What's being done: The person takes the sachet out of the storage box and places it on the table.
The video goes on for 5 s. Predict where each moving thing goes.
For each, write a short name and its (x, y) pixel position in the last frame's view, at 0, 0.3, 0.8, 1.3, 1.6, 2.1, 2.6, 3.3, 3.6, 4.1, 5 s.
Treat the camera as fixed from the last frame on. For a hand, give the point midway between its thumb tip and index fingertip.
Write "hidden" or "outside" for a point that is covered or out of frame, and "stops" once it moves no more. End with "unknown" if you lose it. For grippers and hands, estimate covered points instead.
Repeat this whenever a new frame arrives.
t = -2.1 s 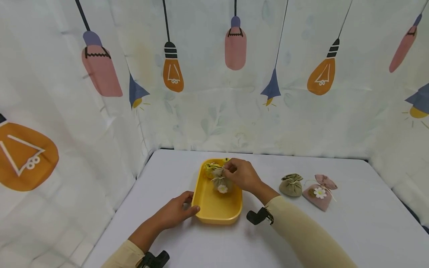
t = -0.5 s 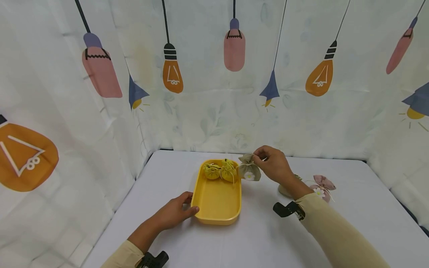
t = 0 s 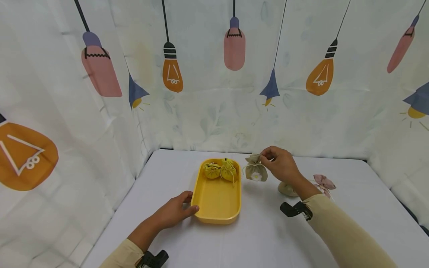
gray-beige sachet with white flower: (255, 170) (258, 171) (264, 174) (269, 179) stops
right hand: (255, 158) (259, 161) (264, 163) (266, 162) (262, 163) (251, 164) (243, 167) (232, 172) (228, 172) (226, 172) (230, 163)

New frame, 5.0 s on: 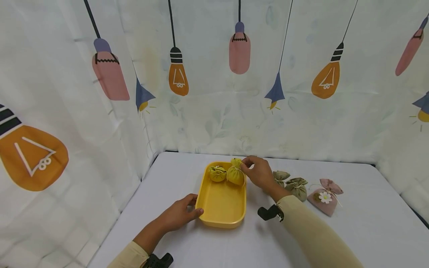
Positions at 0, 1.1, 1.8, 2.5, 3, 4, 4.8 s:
yellow sachet with white flower: (235, 173) (255, 174) (268, 180) (281, 184) (288, 188) (298, 193) (299, 222)
right hand: (235, 166) (253, 163) (268, 170) (282, 173) (290, 177) (302, 183) (294, 177)

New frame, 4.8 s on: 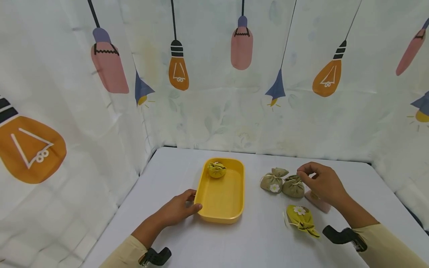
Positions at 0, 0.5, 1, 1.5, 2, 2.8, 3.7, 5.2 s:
yellow drawstring sachet: (217, 170) (217, 170) (217, 170) (217, 170) (217, 170) (217, 170) (217, 170) (231, 175)
right hand: (294, 174) (280, 171) (267, 169) (253, 169) (241, 170) (229, 171) (220, 171) (228, 167)

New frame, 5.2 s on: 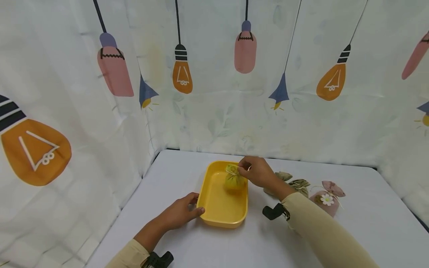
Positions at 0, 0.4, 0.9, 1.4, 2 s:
yellow drawstring sachet: (234, 179) (240, 174) (250, 178) (263, 184) (273, 193)
right hand: (231, 170) (238, 165) (250, 169) (263, 176) (273, 184)

